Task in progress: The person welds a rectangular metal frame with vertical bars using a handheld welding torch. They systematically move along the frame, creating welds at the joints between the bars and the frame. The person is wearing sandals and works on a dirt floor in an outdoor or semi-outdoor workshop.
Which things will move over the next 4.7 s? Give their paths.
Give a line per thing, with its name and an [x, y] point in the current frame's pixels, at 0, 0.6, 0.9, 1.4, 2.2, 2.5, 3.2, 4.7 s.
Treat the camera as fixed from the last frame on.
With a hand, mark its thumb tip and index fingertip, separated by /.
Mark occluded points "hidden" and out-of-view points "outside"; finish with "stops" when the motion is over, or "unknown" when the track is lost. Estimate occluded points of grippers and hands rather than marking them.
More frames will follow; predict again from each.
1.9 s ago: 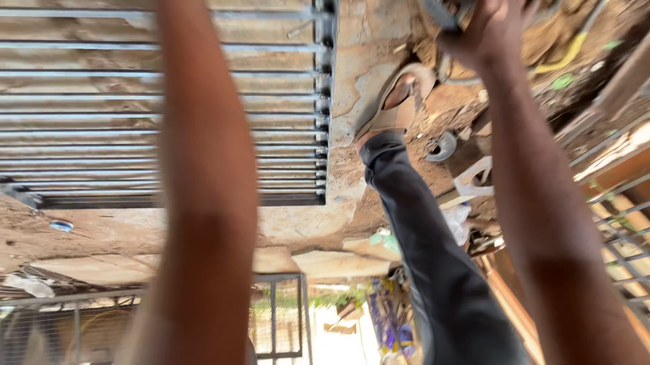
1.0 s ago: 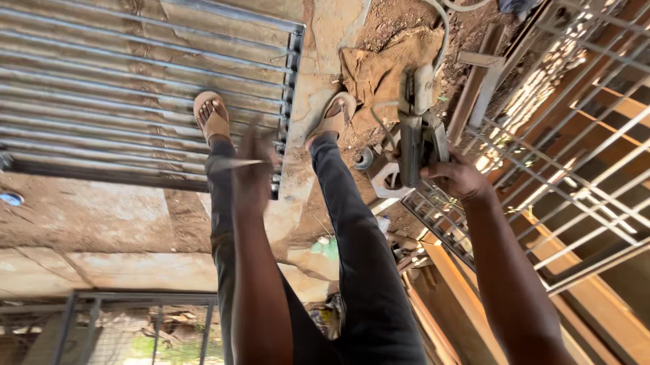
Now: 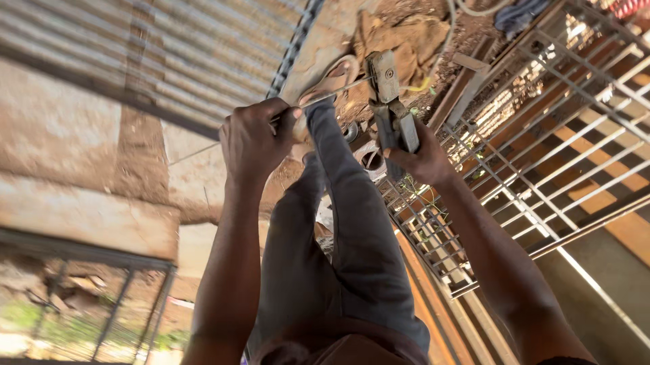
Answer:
welding electrode holder with cable: [390, 106] [320, 124] [325, 105] [327, 90] [197, 50] [169, 55] outside outside
thin welding rod: [295, 109] [263, 145] [273, 108] [272, 62] outside outside outside hidden
left hand: [298, 106]/[288, 112] [246, 162]/[242, 154] [241, 165]/[236, 155] [274, 156]/[272, 149] [238, 127]/[235, 116] [210, 116]/[214, 108] outside outside
right hand: [390, 152]/[388, 125] [328, 154]/[339, 125] [328, 143]/[340, 102] [321, 135]/[337, 91] [203, 75]/[193, 31] [168, 83]/[154, 25] outside outside

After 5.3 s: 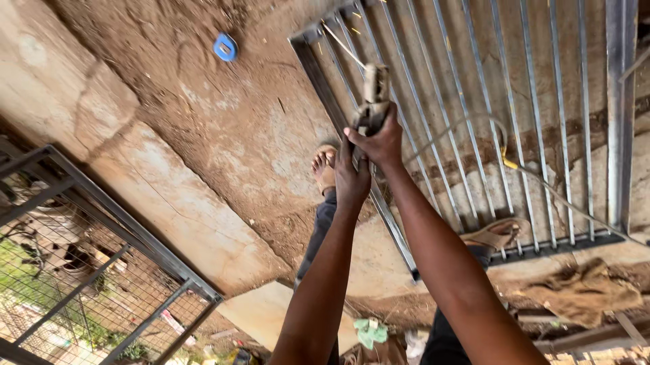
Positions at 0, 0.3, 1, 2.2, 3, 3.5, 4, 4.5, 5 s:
welding electrode holder with cable: [373, 106] [400, 125] [400, 122] [382, 124] [346, 127] [375, 117] [382, 111] [365, 111] [376, 142]
thin welding rod: [343, 46] [371, 73] [376, 67] [367, 71] [329, 75] hidden hidden hidden [340, 77]
left hand: [363, 153]/[347, 134] [379, 153]/[371, 139] [375, 153]/[372, 139] [364, 171]/[357, 156] [358, 175]/[351, 162] [372, 164]/[362, 144] [374, 161]/[359, 138] [370, 171]/[361, 150] [389, 185]/[369, 153]
right hand: [349, 128]/[376, 106] [381, 127]/[391, 122] [373, 133]/[394, 120] [360, 139]/[384, 120] [342, 154]/[366, 125] [358, 132]/[386, 110] [365, 121]/[391, 102] [364, 134]/[383, 111] [371, 160]/[387, 130]

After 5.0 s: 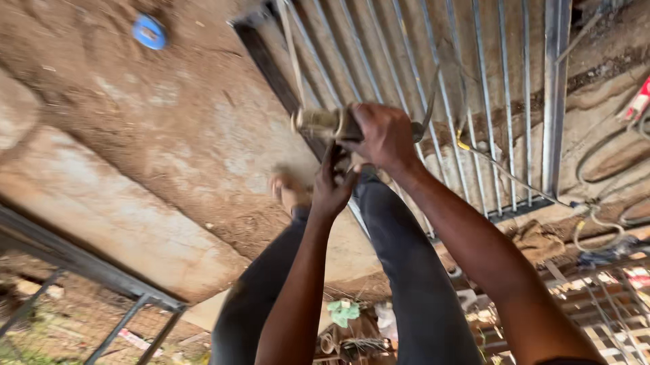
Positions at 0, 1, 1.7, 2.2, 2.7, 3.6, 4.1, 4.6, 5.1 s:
welding electrode holder with cable: [340, 124] [558, 39] [556, 25] [587, 34] [543, 36] [542, 24] [539, 20] [609, 30] [513, 28]
thin welding rod: [291, 56] outside hidden hidden outside outside outside outside outside
left hand: [359, 169]/[333, 139] [506, 125]/[504, 66] [320, 119]/[288, 127] [325, 129]/[295, 125] [325, 130]/[297, 124] [324, 124]/[301, 119] [326, 127]/[302, 119] [327, 126]/[302, 119] [335, 124]/[306, 118]
right hand: [338, 144]/[351, 109] [511, 56]/[570, 36] [514, 38]/[556, 19] [539, 44]/[583, 21] [500, 54]/[551, 32] [497, 48]/[552, 29] [497, 43]/[551, 17] [610, 19]/[610, 10] [483, 54]/[538, 24]

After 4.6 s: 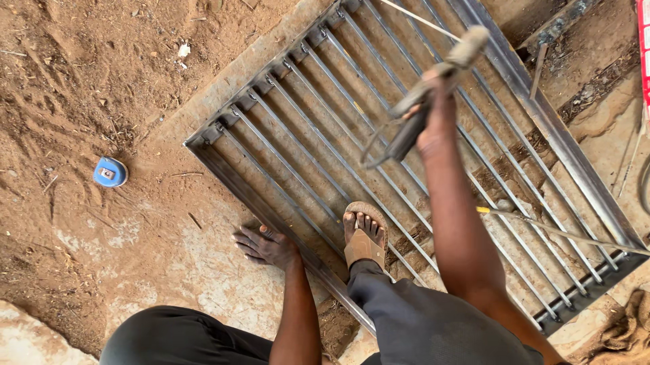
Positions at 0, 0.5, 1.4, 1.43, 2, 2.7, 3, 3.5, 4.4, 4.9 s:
welding electrode holder with cable: [429, 89] [365, 105] [370, 79] [371, 77] [408, 76] [389, 71] [417, 81] [404, 70] [399, 68] [400, 64]
thin welding rod: [419, 19] [346, 33] [360, 6] [361, 7] [394, 10] [376, 0] [407, 19] [390, 0] stops
left hand: [261, 226]/[240, 228] [267, 222]/[242, 225] [381, 140]/[355, 108] [381, 140]/[355, 107] [385, 127]/[369, 92] [373, 135]/[351, 93] [384, 131]/[377, 87] [374, 136]/[352, 94] [371, 133]/[347, 95] [373, 133]/[347, 93]
right hand: [418, 80]/[426, 81] [355, 128]/[381, 99] [353, 102]/[381, 79] [353, 101]/[381, 79] [384, 81]/[399, 73] [360, 86]/[383, 73] [400, 76]/[403, 79] [372, 76]/[389, 72] [366, 75]/[385, 67] [366, 74]/[381, 70]

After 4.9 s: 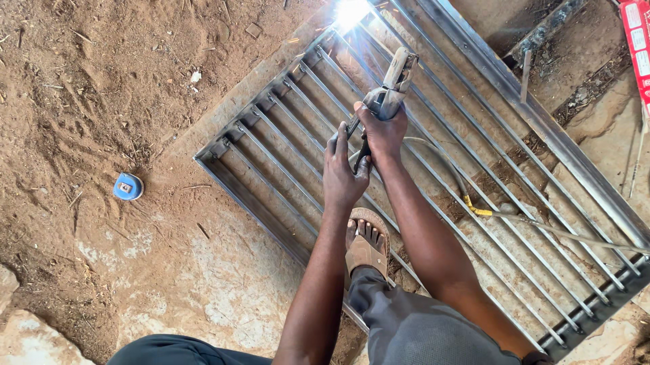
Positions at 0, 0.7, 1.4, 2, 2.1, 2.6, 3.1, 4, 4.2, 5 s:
welding electrode holder with cable: [390, 94] [389, 91] [389, 91] [396, 87] [395, 86] [398, 81] [399, 79] [413, 62] stops
thin welding rod: [375, 39] [375, 38] [373, 39] [389, 28] [388, 28] [392, 27] [394, 25] [419, 12] stops
left hand: [367, 160]/[339, 123] [366, 158]/[339, 121] [365, 158]/[339, 120] [361, 151]/[339, 114] [361, 149]/[338, 112] [362, 146]/[341, 106] [363, 145]/[340, 106] [372, 128]/[351, 86] stops
right hand: [358, 104]/[373, 100] [358, 102]/[376, 92] [357, 103]/[375, 94] [363, 93]/[383, 87] [363, 90]/[382, 85] [366, 85]/[384, 81] [366, 85]/[385, 77] [381, 62]/[398, 59] stops

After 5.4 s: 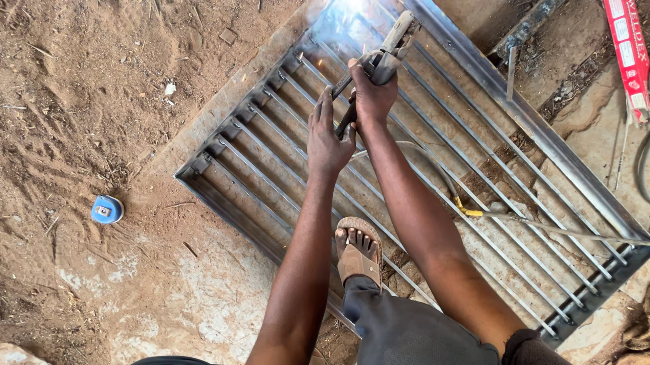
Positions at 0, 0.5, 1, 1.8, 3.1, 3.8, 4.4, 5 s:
welding electrode holder with cable: [386, 61] [388, 62] [391, 65] [389, 64] [354, 152] [354, 153] [350, 151] [347, 144]
thin welding rod: [386, 12] [388, 13] [390, 16] [391, 19] [327, 91] [332, 99] stops
left hand: [351, 128]/[325, 89] [352, 126]/[326, 87] [353, 130]/[329, 87] [354, 131]/[328, 89] [336, 208]/[313, 177] [337, 208]/[313, 179] [338, 206]/[310, 178] [337, 202]/[309, 172]
right hand: [354, 63]/[371, 59] [356, 62]/[373, 60] [361, 63]/[375, 65] [361, 63]/[375, 65] [326, 169]/[344, 155] [325, 169]/[343, 153] [321, 167]/[337, 154] [321, 161]/[336, 146]

